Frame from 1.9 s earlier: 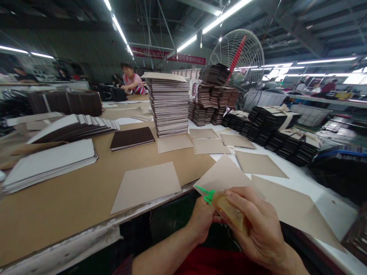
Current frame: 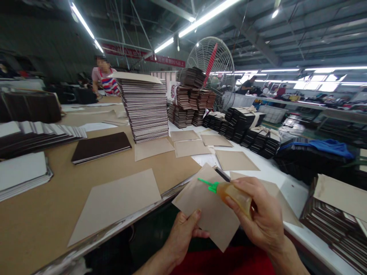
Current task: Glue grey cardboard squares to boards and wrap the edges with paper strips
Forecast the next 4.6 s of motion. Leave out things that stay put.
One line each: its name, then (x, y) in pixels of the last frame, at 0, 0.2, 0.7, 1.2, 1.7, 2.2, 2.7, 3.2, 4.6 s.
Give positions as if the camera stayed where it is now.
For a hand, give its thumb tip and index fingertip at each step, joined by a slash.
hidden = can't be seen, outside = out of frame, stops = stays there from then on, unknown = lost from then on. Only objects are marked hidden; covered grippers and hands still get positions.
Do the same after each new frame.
glue bottle with green nozzle: (234, 197) (234, 197) (248, 192) (245, 195) (250, 203) (247, 207) (251, 214) (249, 216) (256, 232)
grey cardboard square: (209, 205) (210, 206) (209, 210) (205, 213) (203, 213) (198, 214) (195, 210) (192, 209) (185, 207)
left hand: (201, 208)/(203, 200) (202, 209)/(204, 202) (199, 214)/(203, 210) (198, 218)/(201, 216) (195, 220)/(198, 221) (192, 224)/(194, 228) (190, 220)/(192, 221) (189, 221)/(189, 220) (180, 219)/(176, 207)
right hand: (233, 196)/(237, 182) (232, 197)/(236, 183) (242, 194)/(246, 179) (241, 197)/(244, 184) (243, 204)/(248, 190) (242, 210)/(246, 197) (246, 215)/(250, 203) (244, 218)/(248, 205) (248, 230)/(253, 219)

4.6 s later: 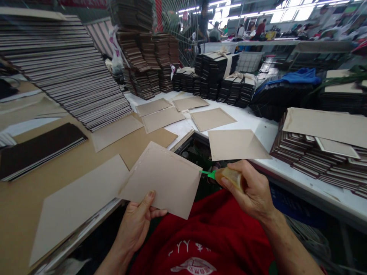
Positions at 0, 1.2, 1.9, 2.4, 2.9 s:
glue bottle with green nozzle: (230, 179) (226, 184) (227, 177) (219, 197) (215, 200)
grey cardboard square: (162, 180) (157, 177) (152, 175) (148, 168) (144, 167)
left hand: (157, 192)/(154, 182) (148, 190)/(150, 185) (143, 187)/(146, 186) (138, 182)/(142, 183) (135, 180)/(137, 179)
right hand: (223, 179)/(226, 168) (225, 186)/(225, 173) (225, 186)/(225, 171) (222, 197)/(216, 180) (218, 203)/(209, 188)

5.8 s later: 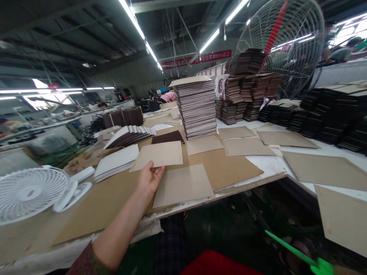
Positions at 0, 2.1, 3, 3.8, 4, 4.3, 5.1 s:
glue bottle with green nozzle: hidden hidden (330, 227) (313, 218) (333, 235) (316, 248) (336, 223)
grey cardboard square: (159, 155) hidden (160, 166) stops
grey cardboard square: (183, 185) (204, 184) (255, 188) (256, 168) (264, 187) (245, 207) (246, 191)
left hand: (154, 162)/(156, 159) (189, 170)/(193, 165) (207, 165)/(212, 165) (243, 196)/(239, 191) (227, 193)/(236, 192) (230, 196)/(233, 202) (235, 197)/(237, 191)

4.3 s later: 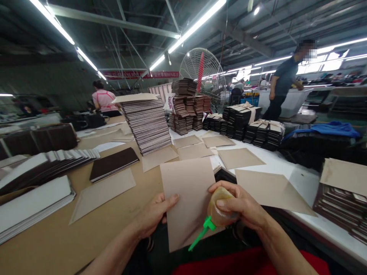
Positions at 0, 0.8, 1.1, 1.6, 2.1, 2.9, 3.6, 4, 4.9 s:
glue bottle with green nozzle: (222, 208) (226, 187) (216, 193) (206, 214) (201, 228) (224, 201) (210, 224) (228, 201) (234, 193)
grey cardboard square: (188, 201) (191, 187) (200, 200) (202, 197) (206, 197) (208, 211) (207, 209) (209, 215) (208, 216)
left hand: (177, 196)/(181, 200) (182, 195)/(185, 190) (192, 203)/(200, 199) (199, 208)/(206, 206) (203, 211)/(207, 211) (202, 218)/(207, 212) (203, 218)/(208, 213) (202, 222)/(206, 214) (199, 222)/(204, 217)
right hand: (220, 202)/(214, 190) (224, 183)/(228, 171) (213, 194)/(216, 179) (208, 218)/(203, 201) (210, 227)/(199, 210) (223, 206)/(222, 190) (217, 224)/(209, 206) (228, 202)/(229, 186) (232, 199)/(233, 185)

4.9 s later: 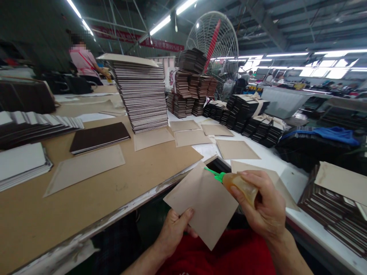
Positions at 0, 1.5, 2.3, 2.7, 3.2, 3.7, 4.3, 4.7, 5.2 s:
glue bottle with green nozzle: (240, 187) (246, 203) (245, 204) (247, 211) (244, 205) (248, 214) (242, 210) (246, 216) (251, 218)
grey cardboard square: (202, 204) (195, 209) (192, 207) (189, 205) (191, 206) (183, 201) (182, 201) (175, 197) (175, 197)
left hand: (193, 209)/(197, 204) (190, 214)/(193, 214) (186, 213)/(187, 207) (183, 211)/(183, 205) (183, 213)/(184, 207) (179, 208)/(177, 199) (177, 207)/(176, 199) (172, 205)/(171, 200) (169, 203)/(167, 197)
right hand: (235, 193)/(241, 179) (238, 202)/(240, 189) (237, 206)/(241, 193) (241, 211)/(244, 198) (240, 212)/(245, 197) (239, 214)/(243, 201) (239, 214)/(243, 201) (241, 219)/(245, 206) (246, 220)/(251, 207)

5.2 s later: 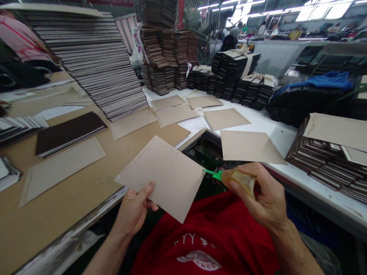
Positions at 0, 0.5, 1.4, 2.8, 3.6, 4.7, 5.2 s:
glue bottle with green nozzle: (237, 182) (232, 184) (223, 202) (224, 201) (231, 183) (236, 171) (238, 175)
grey cardboard square: (162, 177) (159, 172) (154, 167) (151, 163) (153, 162) (157, 169) (161, 173)
left hand: (155, 184)/(155, 179) (152, 178)/(151, 172) (145, 171)/(146, 169) (141, 168)/(142, 161) (142, 168)/(142, 161) (145, 175)/(148, 171) (149, 176)/(155, 172)
right hand: (233, 184)/(238, 172) (230, 191)/(233, 176) (224, 204)/(221, 188) (223, 202)/(220, 186) (228, 186)/(229, 168) (232, 177)/(240, 160) (231, 176)/(237, 160)

